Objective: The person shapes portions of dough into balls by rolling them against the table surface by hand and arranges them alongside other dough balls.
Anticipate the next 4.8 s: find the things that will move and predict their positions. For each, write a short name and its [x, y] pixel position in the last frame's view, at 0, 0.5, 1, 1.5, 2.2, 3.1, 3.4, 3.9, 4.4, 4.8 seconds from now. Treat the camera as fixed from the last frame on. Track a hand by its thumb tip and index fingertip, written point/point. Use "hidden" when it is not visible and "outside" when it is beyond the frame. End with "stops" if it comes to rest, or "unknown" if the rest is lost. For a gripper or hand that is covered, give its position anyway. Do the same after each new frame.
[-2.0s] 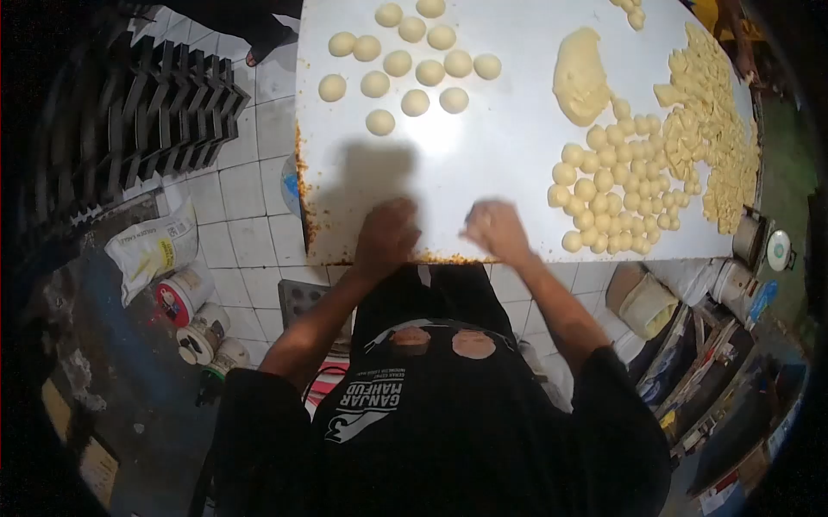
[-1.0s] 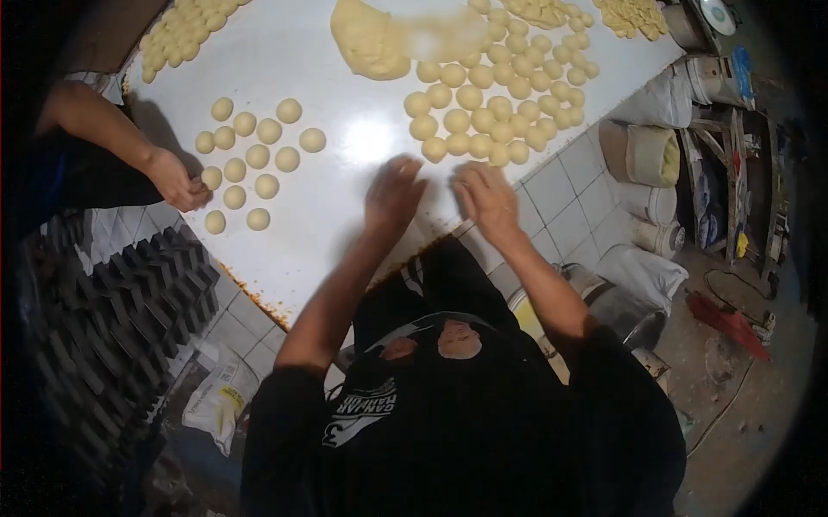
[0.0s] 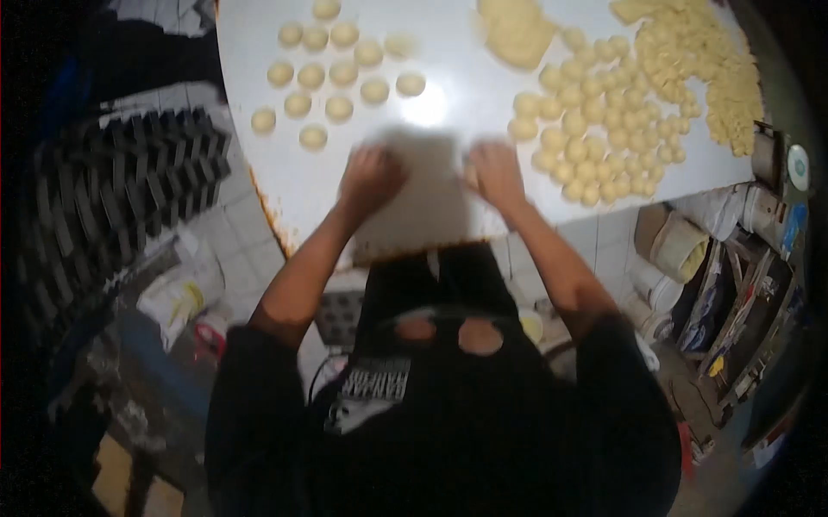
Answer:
round dough ball: hidden hidden [450, 79] [429, 69] stops
round dough ball: hidden hidden hidden [421, 185] [380, 7] [372, 11] stops
left hand: [413, 173]/[406, 173] [412, 189]/[404, 185] [425, 176]/[419, 172] [402, 223]/[381, 192] [394, 214]/[382, 189] [430, 188]/[423, 174] [418, 174]/[415, 165] [399, 187]/[397, 177] [397, 197]/[396, 182] [461, 34]/[461, 27]
right hand: [454, 179]/[467, 168] [462, 187]/[472, 178] [435, 93]/[451, 68] [422, 190]/[430, 178] [372, 9]/outside [439, 162]/[452, 153] [431, 164]/[444, 155] [453, 158]/[466, 146] [419, 48]/[438, 23] [542, 154]/[546, 147]

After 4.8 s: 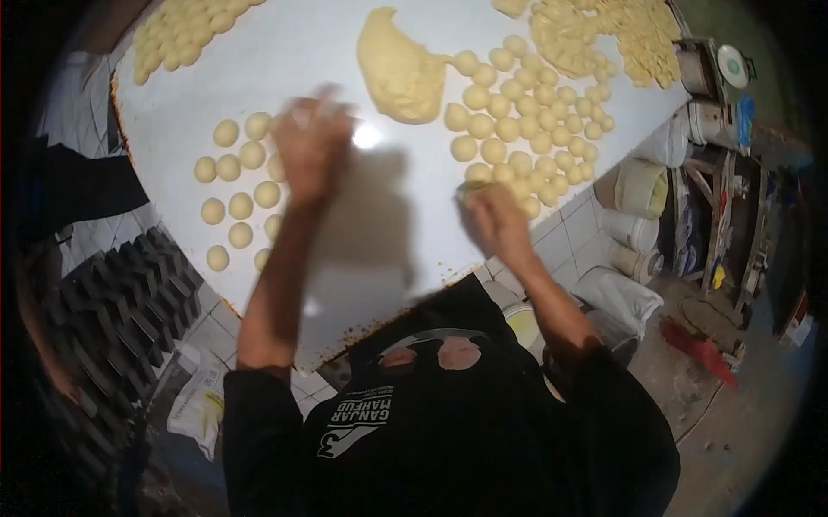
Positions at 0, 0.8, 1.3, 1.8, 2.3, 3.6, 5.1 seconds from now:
round dough ball: [305, 116] [282, 130] stops
round dough ball: [474, 191] hidden hidden [408, 199] [298, 112] stops
left hand: [354, 128]/[351, 119] [383, 280]/[378, 275] [385, 252]/[380, 249] [345, 254]/[341, 242] [450, 126]/[458, 109] [363, 267]/[358, 261] [384, 264]/[370, 259]
right hand: [471, 206]/[472, 198] [415, 253]/[422, 242] [398, 235]/[409, 227] [395, 210]/[392, 179] [475, 129]/[478, 119] [412, 226]/[419, 218] [444, 228]/[445, 219]

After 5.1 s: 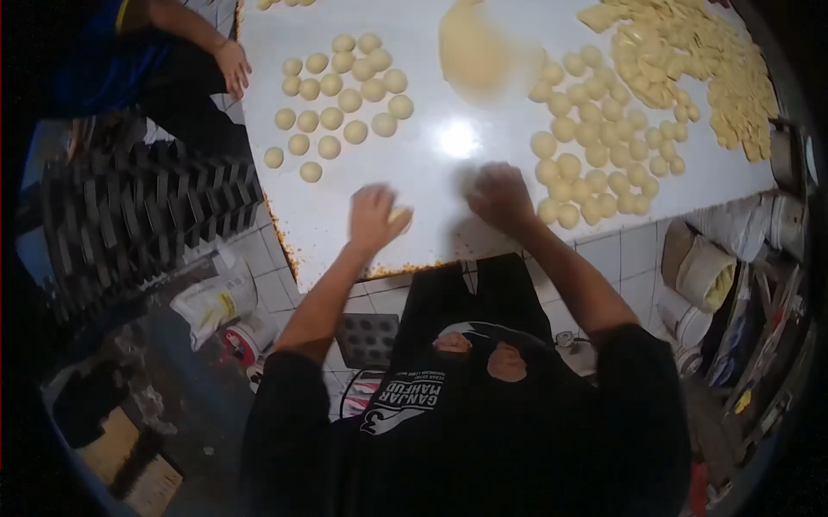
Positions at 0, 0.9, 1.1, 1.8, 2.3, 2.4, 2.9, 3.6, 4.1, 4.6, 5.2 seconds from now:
round dough ball: [400, 217] hidden hidden [452, 197] hidden hidden hidden [347, 170] stops
round dough ball: [474, 189] hidden hidden [420, 83] [400, 55] stops
left hand: [408, 209]/[395, 197] [406, 204]/[401, 208] [427, 204]/[421, 205] [433, 212]/[426, 184] [393, 228]/[372, 202] [394, 228]/[370, 202] [394, 228]/[367, 201] [351, 238]/[341, 216] [531, 228]/[535, 218] [435, 220]/[429, 214] [436, 213]/[431, 212]
right hand: [475, 196]/[478, 189] [460, 191]/[473, 187] [452, 199]/[465, 199] [394, 103]/[410, 85] [443, 187]/[449, 177] [427, 172]/[437, 167] [467, 179]/[467, 175] [336, 205]/[336, 179] [569, 228]/[572, 223] [464, 219]/[472, 208] [458, 198]/[470, 196]

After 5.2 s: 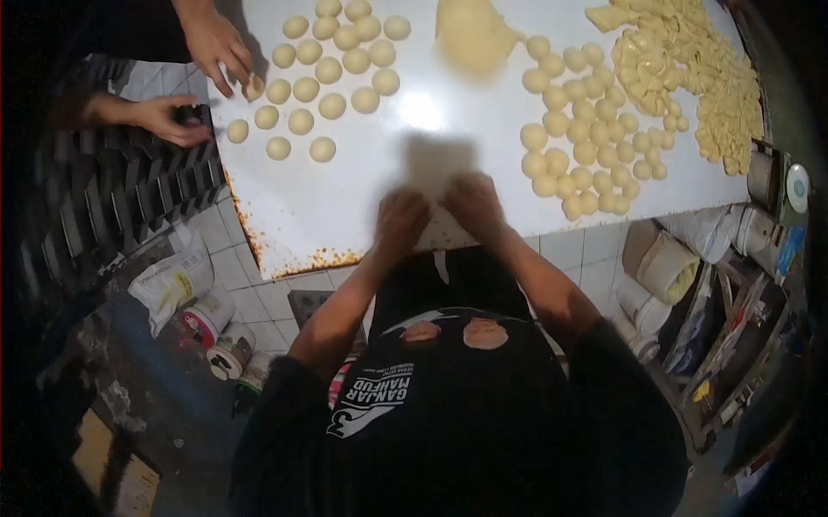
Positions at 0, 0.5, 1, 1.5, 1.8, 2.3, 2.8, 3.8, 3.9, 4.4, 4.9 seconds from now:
round dough ball: hidden hidden hidden [567, 196] [502, 210] hidden hidden [439, 132] [387, 131] stops
round dough ball: hidden hidden hidden [531, 164] [404, 215] hidden hidden hidden hidden [292, 187] [292, 187]
left hand: [420, 200]/[415, 199] [406, 192]/[399, 187] [361, 222]/[359, 207] [519, 178]/[528, 165] [438, 210]/[425, 198] [423, 184]/[417, 187] [422, 184]/[422, 179] [404, 210]/[401, 197] [381, 211]/[377, 196] [536, 157]/[541, 142] [438, 206]/[434, 199]
right hand: [445, 186]/[458, 184] [461, 172]/[469, 163] [341, 159]/[345, 132] [564, 207]/[571, 198] [512, 213]/[520, 204] [458, 193]/[471, 188] [472, 190]/[487, 188] [419, 150]/[433, 126] [369, 149]/[389, 120] [556, 180]/[565, 166] [465, 200]/[472, 184]

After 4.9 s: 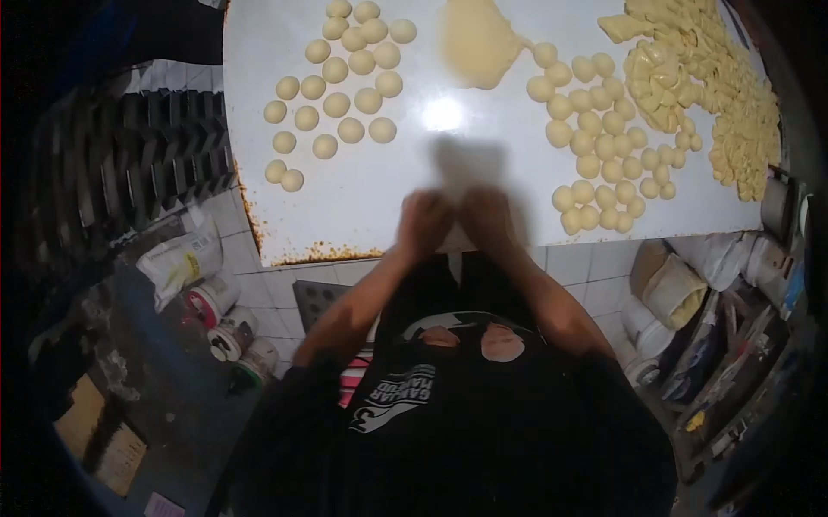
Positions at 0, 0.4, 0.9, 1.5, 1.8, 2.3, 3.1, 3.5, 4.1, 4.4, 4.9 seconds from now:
round dough ball: hidden hidden hidden hidden [420, 113] [421, 96] [423, 71] stops
left hand: [434, 209]/[430, 202] [421, 203]/[420, 197] [439, 189]/[434, 191] [444, 193]/[441, 186] [442, 194]/[446, 176] [407, 213]/[397, 191] [444, 190]/[450, 164] [394, 220]/[385, 189] [385, 261]/[374, 237] [388, 264]/[382, 240] [387, 219]/[381, 195]
right hand: [461, 205]/[470, 190] [472, 195]/[486, 187] [470, 186]/[479, 181] [487, 196]/[495, 184] [408, 121]/[431, 96] [463, 185]/[468, 172] [403, 95]/[424, 75] [435, 167]/[446, 156] [440, 147]/[436, 141] [467, 150]/[453, 131] [438, 172]/[440, 138]

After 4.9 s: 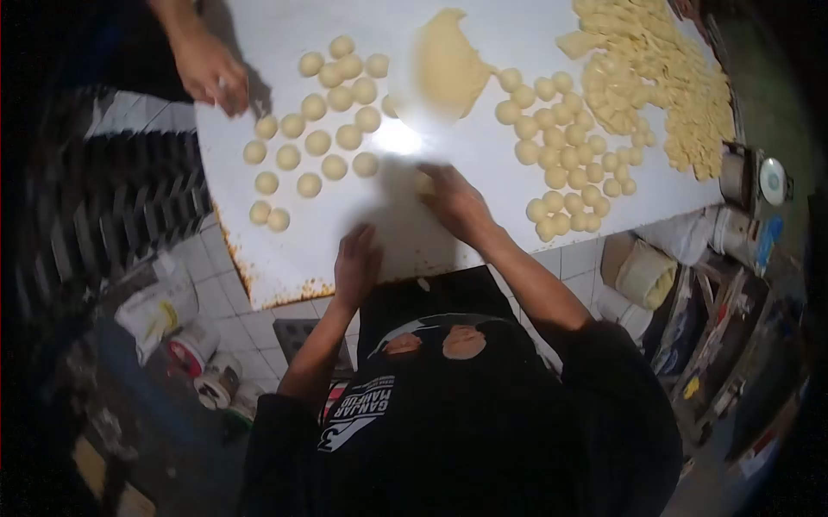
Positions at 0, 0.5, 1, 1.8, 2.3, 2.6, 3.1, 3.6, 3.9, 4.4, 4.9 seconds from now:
round dough ball: [426, 185] [398, 141] [398, 141] [398, 141] [398, 141] [398, 141] [398, 141] [398, 141] [398, 141] [398, 141] hidden
round dough ball: hidden [551, 236] hidden hidden hidden [422, 174] [391, 180] stops
round dough ball: hidden [541, 211] hidden hidden hidden hidden [311, 225] stops
round dough ball: hidden hidden hidden hidden hidden hidden [526, 159] [507, 214] hidden hidden hidden
left hand: [377, 250]/[370, 228] [535, 217]/[545, 205] [424, 217]/[415, 209] [423, 224]/[417, 220] [433, 228]/[425, 217] [412, 242]/[406, 228] [475, 181]/[475, 163] [445, 228]/[440, 222] [439, 240]/[438, 234] [446, 239]/[445, 232] [451, 215]/[442, 209]
right hand: [425, 201]/[424, 170] [541, 247]/[543, 240] [468, 212]/[477, 209] [461, 220]/[477, 218] [474, 211]/[478, 201] [406, 194]/[415, 164] [521, 174]/[530, 174] [499, 226]/[507, 214] [478, 218]/[487, 210] [475, 200]/[485, 201] [466, 197]/[474, 192]

